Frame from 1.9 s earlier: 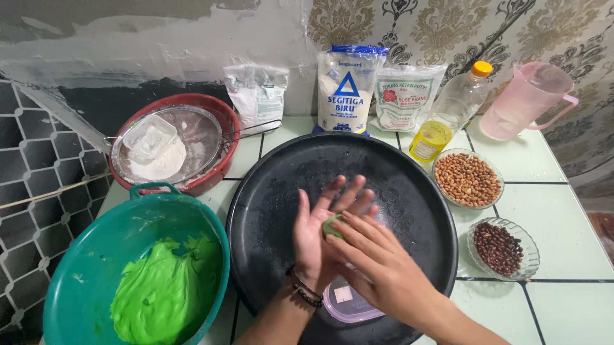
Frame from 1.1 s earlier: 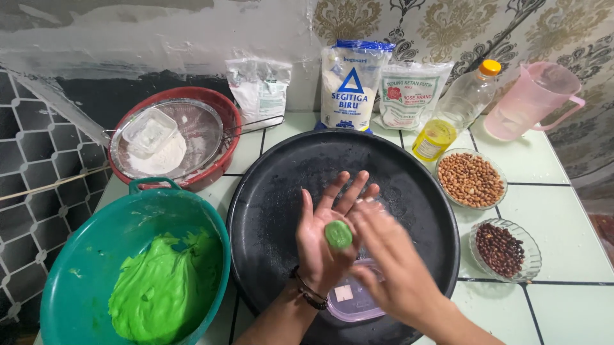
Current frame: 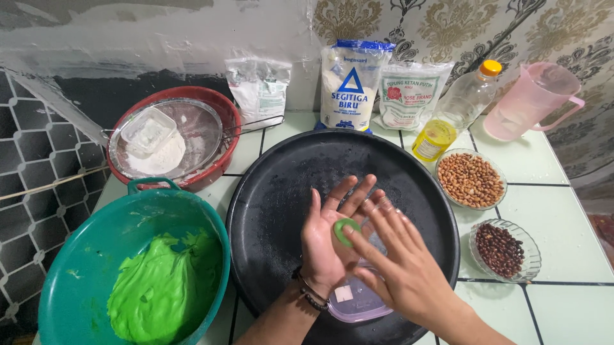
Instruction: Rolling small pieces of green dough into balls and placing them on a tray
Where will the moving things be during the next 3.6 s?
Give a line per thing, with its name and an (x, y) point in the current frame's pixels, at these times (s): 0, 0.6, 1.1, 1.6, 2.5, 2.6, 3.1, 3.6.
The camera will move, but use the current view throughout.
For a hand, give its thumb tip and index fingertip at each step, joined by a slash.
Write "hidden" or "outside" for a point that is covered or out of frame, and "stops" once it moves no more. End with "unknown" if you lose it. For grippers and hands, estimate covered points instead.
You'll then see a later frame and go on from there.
small green dough ball: (346, 231) (346, 234) (351, 231) hidden hidden hidden hidden (325, 219)
left hand: (313, 191)/(352, 181) (316, 191)/(355, 181) (315, 194)/(356, 186) (352, 215)/(388, 194) (299, 200)/(343, 181) (320, 202)/(359, 183) (323, 200)/(349, 179) (302, 183)/(328, 180)
right hand: (352, 274)/(345, 230) (377, 255)/(374, 216) (354, 247)/(349, 225) (326, 292)/(325, 221) (332, 253)/(320, 226) (329, 253)/(317, 223) (315, 242)/(310, 202) (401, 246)/(399, 220)

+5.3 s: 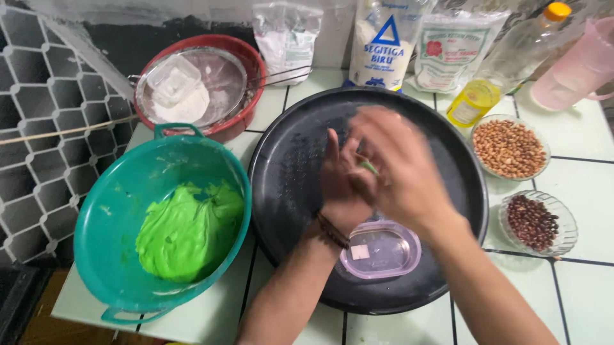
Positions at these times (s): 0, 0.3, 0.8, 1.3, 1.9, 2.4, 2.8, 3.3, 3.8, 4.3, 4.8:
small green dough ball: (366, 164) hidden hidden hidden hidden hidden hidden (370, 164) (372, 172) (367, 181) (375, 176)
left hand: (338, 132)/(371, 116) (322, 132)/(372, 106) (338, 130)/(387, 118) (328, 123)/(376, 110) (333, 128)/(383, 115) (324, 120)/(377, 104) (318, 114)/(371, 97) (324, 131)/(379, 113) (323, 132)/(379, 114) (328, 133)/(387, 113) (335, 141)/(389, 125)
right hand: (368, 170)/(361, 126) (339, 176)/(334, 132) (341, 161)/(346, 118) (344, 161)/(338, 137) (357, 156)/(355, 131) (338, 175)/(343, 135) (341, 165)/(344, 125) (350, 171)/(368, 119) (357, 181)/(372, 133) (348, 193)/(365, 138) (355, 176)/(383, 120)

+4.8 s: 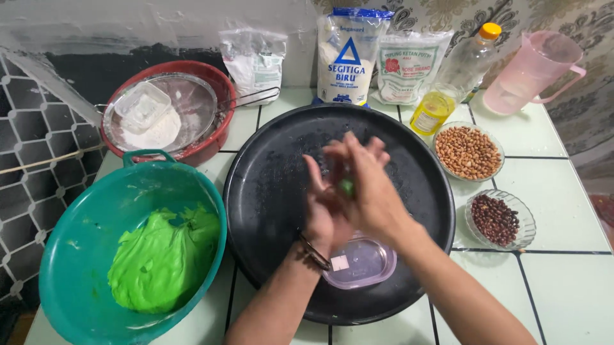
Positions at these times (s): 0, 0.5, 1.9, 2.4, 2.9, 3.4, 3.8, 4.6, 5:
small green dough ball: (346, 188) (343, 182) (348, 190) (334, 204) (339, 200) (329, 192) (329, 191) (332, 186) (333, 187)
left hand: (306, 157)/(355, 139) (285, 151)/(335, 129) (301, 157)/(354, 134) (293, 149)/(349, 127) (292, 157)/(345, 137) (289, 154)/(335, 134) (292, 151)/(336, 135) (296, 147)/(338, 135) (298, 146)/(339, 131)
right hand: (328, 189)/(347, 135) (326, 193)/(328, 146) (322, 202)/(342, 140) (312, 219)/(322, 159) (339, 206)/(343, 161) (345, 226)/(334, 191) (342, 225)/(333, 190) (343, 222)/(333, 188) (357, 202)/(354, 167)

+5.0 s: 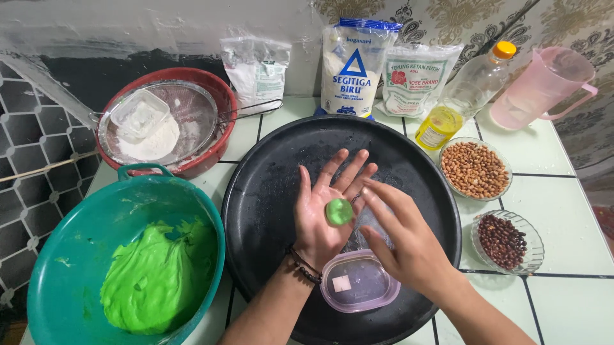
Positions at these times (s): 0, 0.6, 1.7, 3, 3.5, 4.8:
small green dough ball: (339, 212) (345, 203) (339, 214) (337, 204) (339, 211) (354, 209)
left hand: (303, 167)/(345, 152) (300, 170)/(342, 158) (293, 168)/(344, 142) (290, 167)/(328, 137) (306, 166)/(352, 145) (310, 162)/(361, 153)
right hand: (364, 230)/(363, 195) (338, 221)/(334, 187) (341, 242)/(352, 191) (336, 237)/(364, 184) (342, 237)/(353, 189) (354, 222)/(348, 190)

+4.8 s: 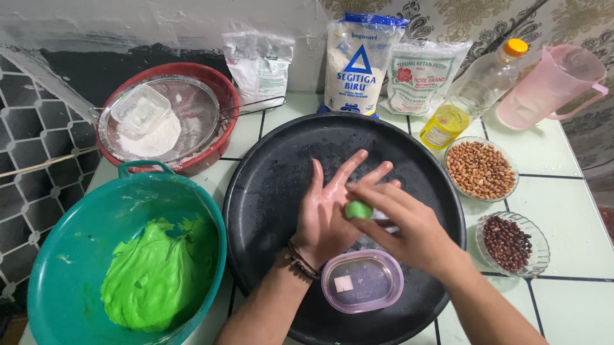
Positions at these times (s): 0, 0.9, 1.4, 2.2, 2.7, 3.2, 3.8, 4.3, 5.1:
small green dough ball: (358, 211) (338, 214) (335, 213) (348, 221) (356, 221) (364, 231) (350, 233) (340, 235) (348, 233)
left hand: (314, 162)/(366, 152) (306, 167)/(349, 154) (301, 165)/(345, 150) (310, 162)/(351, 159) (319, 171)/(358, 153) (319, 187)/(366, 158) (336, 192)/(363, 169) (290, 175)/(340, 151) (302, 186)/(356, 163)
right hand: (358, 224)/(353, 191) (342, 262)/(337, 214) (355, 261)/(344, 218) (345, 230)/(336, 204) (376, 217)/(376, 160) (404, 225)/(401, 158) (343, 228)/(326, 191) (322, 237)/(318, 205) (323, 246)/(336, 187)

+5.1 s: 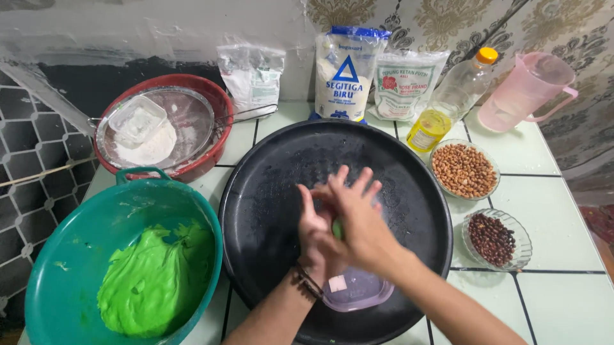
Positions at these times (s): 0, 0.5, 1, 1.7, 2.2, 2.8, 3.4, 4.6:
small green dough ball: (338, 229) (334, 240) (321, 226) (326, 221) (326, 224) (323, 215) (325, 217) hidden
left hand: (294, 186)/(344, 164) (295, 186)/(345, 163) (276, 183)/(324, 158) (282, 179)/(328, 157) (284, 177)/(327, 158) (284, 175)/(323, 162) (287, 176)/(327, 160) (302, 184)/(345, 159)
right hand: (314, 241)/(325, 185) (311, 253)/(318, 201) (343, 229)/(349, 185) (343, 250)/(331, 218) (351, 252)/(345, 221) (347, 255)/(336, 222) (340, 260)/(330, 225) (313, 255)/(302, 203)

